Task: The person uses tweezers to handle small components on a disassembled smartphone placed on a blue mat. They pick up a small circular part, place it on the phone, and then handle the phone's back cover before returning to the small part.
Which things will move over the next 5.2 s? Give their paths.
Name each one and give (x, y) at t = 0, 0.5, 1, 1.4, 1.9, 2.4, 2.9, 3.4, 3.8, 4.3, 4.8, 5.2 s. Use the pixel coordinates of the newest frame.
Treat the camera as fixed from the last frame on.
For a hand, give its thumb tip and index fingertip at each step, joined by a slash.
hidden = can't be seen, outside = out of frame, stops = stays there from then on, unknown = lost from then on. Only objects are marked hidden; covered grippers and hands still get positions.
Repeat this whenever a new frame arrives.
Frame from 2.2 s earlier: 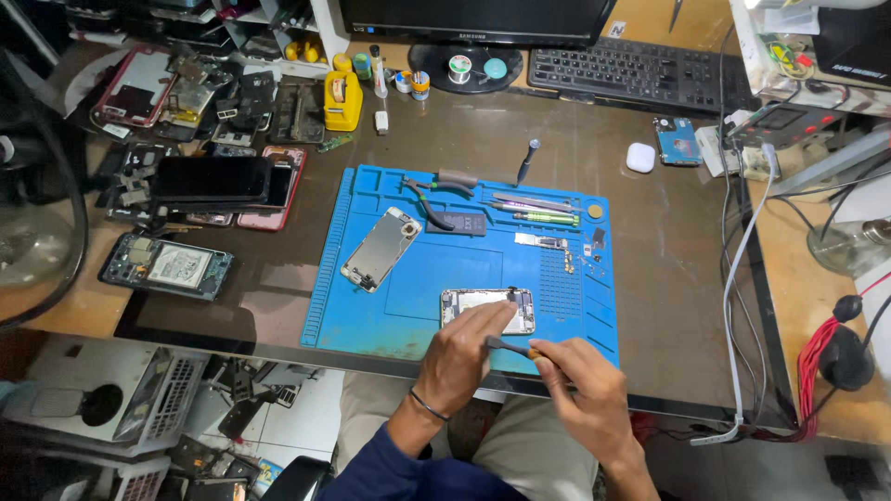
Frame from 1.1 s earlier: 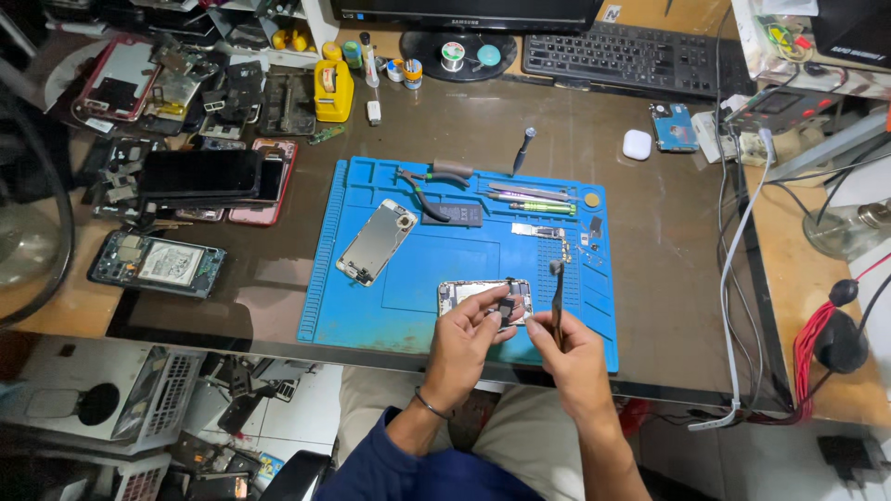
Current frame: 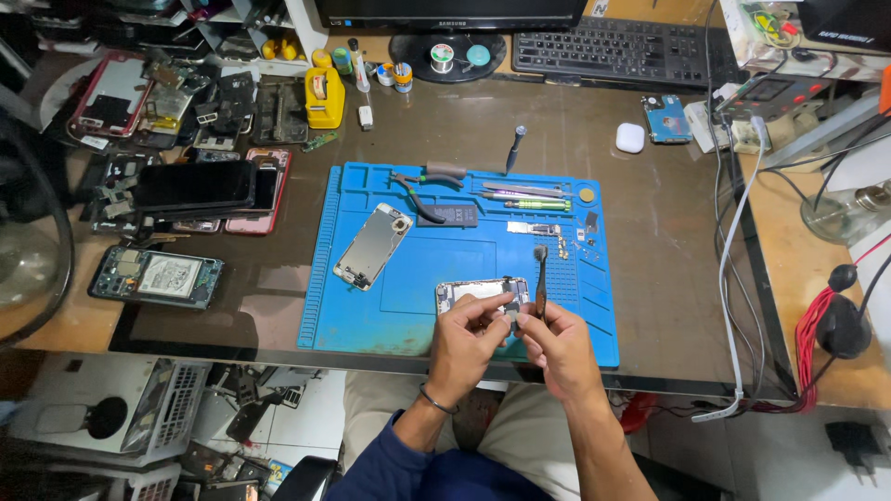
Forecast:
brown-handled cleaning brush: (540, 291) (544, 291) (545, 295) (531, 263) (486, 237) stops
metal tweezers: (522, 186) (522, 186) (522, 186) (522, 186) (522, 186) (522, 186) (522, 186) (577, 250) (633, 314) (561, 377) (540, 386) (541, 391)
small black phone component: (511, 316) (511, 316) (516, 322) (459, 297) (426, 280) (430, 275) (432, 282) (429, 283) (480, 304) (501, 324) (493, 325) (492, 343)
left hand: (504, 319)/(508, 292) (510, 325)/(515, 301) (509, 326)/(515, 301) (460, 300)/(461, 283) (430, 278)/(429, 269) (430, 278)/(430, 257) (434, 282)/(439, 267) (432, 288)/(428, 266) (478, 311)/(480, 282) (501, 335)/(498, 300) (496, 341)/(494, 305) (497, 356)/(498, 324)
right hand: (517, 315)/(518, 315) (520, 315)/(523, 317) (520, 321)/(526, 322) (538, 280)/(538, 268) (513, 213)/(514, 209) (593, 175)/(589, 167) (529, 185)/(530, 190) (566, 186)/(551, 190) (619, 304)/(606, 283) (526, 359)/(531, 334) (509, 358)/(506, 345) (510, 367)/(508, 354)

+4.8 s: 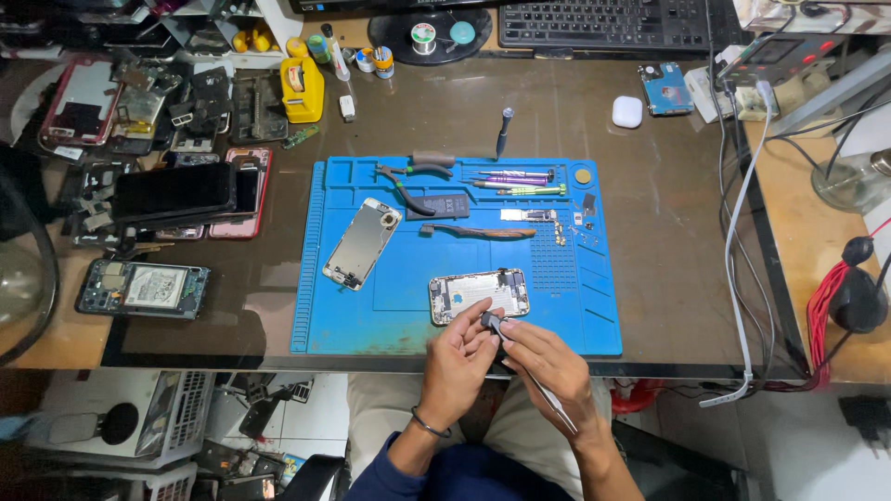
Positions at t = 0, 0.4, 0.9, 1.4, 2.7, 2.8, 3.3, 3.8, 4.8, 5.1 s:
metal tweezers: (540, 385) (542, 391) (567, 324) (539, 332) (559, 367) (557, 368) (550, 363) stops
small black phone component: (490, 321) (490, 340) (483, 344) (478, 355) (515, 309) stops
open silver phone chassis: (479, 295) (479, 295) (479, 295) (480, 300) (470, 254) stops
left hand: (494, 338)/(491, 300) (496, 354)/(496, 321) (481, 356)/(476, 343) (474, 360)/(475, 347) (510, 316)/(503, 303) stops
right hand: (507, 357)/(503, 345) (509, 366)/(506, 354) (543, 309)/(543, 290) (510, 328)/(520, 270) (531, 343)/(528, 329) (530, 342)/(525, 328) (529, 334)/(520, 323) stops

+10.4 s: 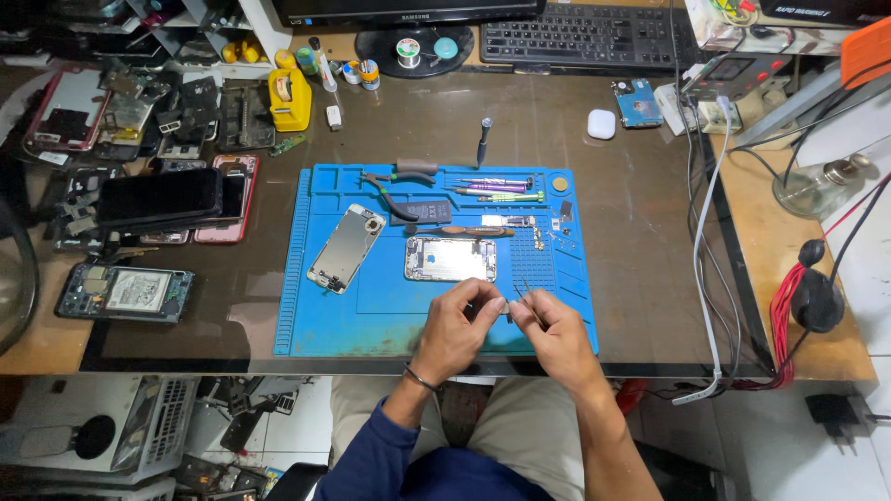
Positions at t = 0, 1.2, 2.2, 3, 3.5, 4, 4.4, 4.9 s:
metal tweezers: (533, 309) (546, 298) (574, 360) (530, 369) (533, 365) (535, 363) (554, 366) (539, 367)
left hand: (503, 298)/(502, 304) (494, 305)/(499, 287) (490, 325)/(479, 318) stops
right hand: (514, 306)/(518, 323) (518, 308)/(512, 324) (538, 350)/(530, 329) (505, 354)/(504, 337) (508, 342)/(499, 336) (510, 341)/(502, 336) (523, 341)/(514, 337) (512, 345)/(505, 343)

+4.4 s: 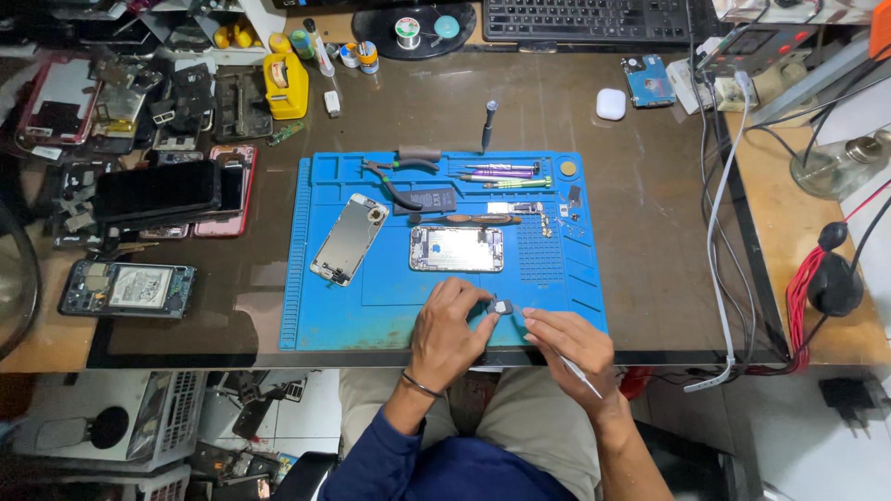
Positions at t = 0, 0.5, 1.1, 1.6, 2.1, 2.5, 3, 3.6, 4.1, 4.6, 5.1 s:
metal tweezers: (564, 358) (548, 358) (548, 355) (546, 355) (592, 343) (599, 332) (600, 325) (596, 321) (591, 323) (558, 364) (543, 358)
right hand: (531, 333)/(522, 329) (520, 337)/(513, 335) (518, 334)/(510, 331) (514, 333)/(503, 331) (547, 312)/(541, 304) (561, 310)/(554, 301) (563, 309)/(557, 307) (559, 309)/(552, 313) (552, 312)/(549, 315) (517, 339)/(516, 327) (513, 336)/(509, 327)

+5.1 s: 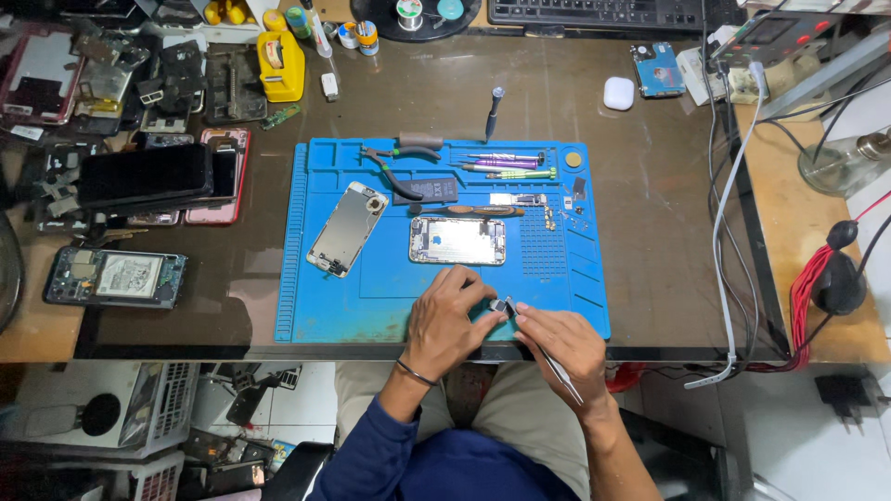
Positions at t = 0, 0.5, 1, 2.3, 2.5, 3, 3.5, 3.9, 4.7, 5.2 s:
metal tweezers: (547, 355) (582, 351) (576, 343) (588, 348) (589, 337) (559, 319) (558, 318) (568, 339) (542, 353) (533, 343)
small black phone component: (500, 305) (500, 305) (502, 307) (500, 304) (505, 300) (519, 301) (517, 300) (497, 301) stops
left hand: (502, 316)/(493, 299) (502, 317)/(492, 298) (504, 320)/(489, 300) (499, 312)/(504, 303) (497, 296)/(510, 282) (520, 315)/(512, 274) (517, 315)/(514, 287) (497, 307)/(507, 290) (495, 308)/(491, 296) (494, 306)/(491, 296)
right hand: (517, 332)/(513, 323) (534, 325)/(530, 318) (534, 316)/(531, 309) (544, 318)/(540, 312) (549, 318)/(543, 321) (530, 314)/(525, 315) (527, 313)/(519, 318) (540, 329)/(535, 307) (511, 334)/(514, 320) (506, 325)/(503, 313)

